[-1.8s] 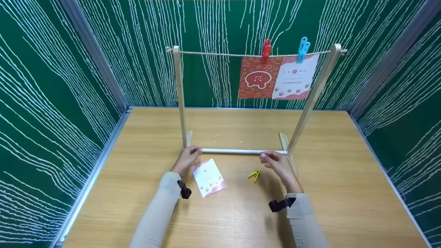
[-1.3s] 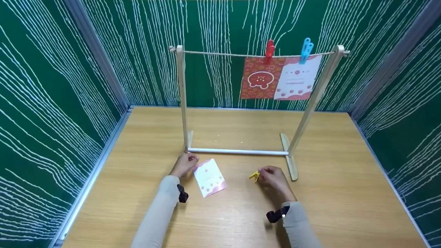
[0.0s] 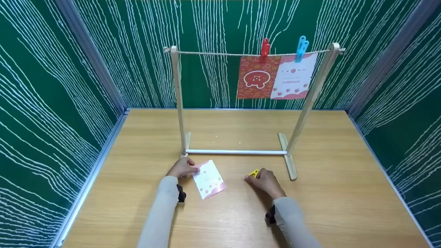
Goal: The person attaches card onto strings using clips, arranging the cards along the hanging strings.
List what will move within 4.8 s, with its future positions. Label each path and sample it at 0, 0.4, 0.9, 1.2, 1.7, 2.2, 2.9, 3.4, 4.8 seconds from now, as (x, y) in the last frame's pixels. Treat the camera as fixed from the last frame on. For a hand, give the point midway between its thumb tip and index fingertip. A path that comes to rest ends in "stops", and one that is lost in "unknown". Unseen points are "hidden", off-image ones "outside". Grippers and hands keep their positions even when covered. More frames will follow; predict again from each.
right hand: (261, 177) (260, 176) (260, 174) (260, 174) (262, 174) (262, 175) (262, 176) (262, 176) (265, 168)

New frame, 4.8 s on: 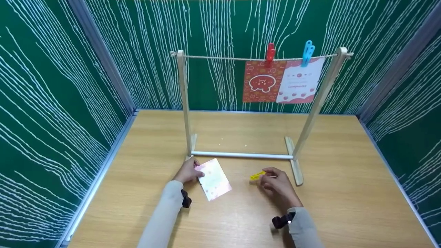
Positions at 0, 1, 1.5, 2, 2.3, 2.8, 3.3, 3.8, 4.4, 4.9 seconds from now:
white and pink strawberry card: (213, 180) (212, 162) (215, 144) (216, 129) (217, 123) (217, 115) (219, 107) (220, 98) (221, 89) (222, 83)
yellow clothespin: (258, 176) (255, 162) (250, 148) (246, 134) (244, 127) (241, 117) (237, 104) (237, 91) (235, 72) (237, 55)
left hand: (210, 170) (211, 145) (211, 129) (212, 113) (212, 108) (212, 99) (214, 90) (215, 81) (216, 72) (217, 63)
right hand: (271, 172) (265, 155) (260, 141) (255, 126) (254, 120) (251, 109) (247, 96) (247, 83) (248, 65) (250, 49)

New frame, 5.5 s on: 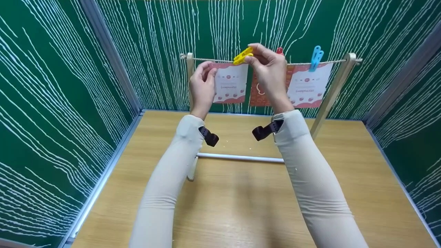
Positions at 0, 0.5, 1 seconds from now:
yellow clothespin: (243, 56) (239, 57) (234, 58)
right hand: (256, 49) (251, 49) (244, 49)

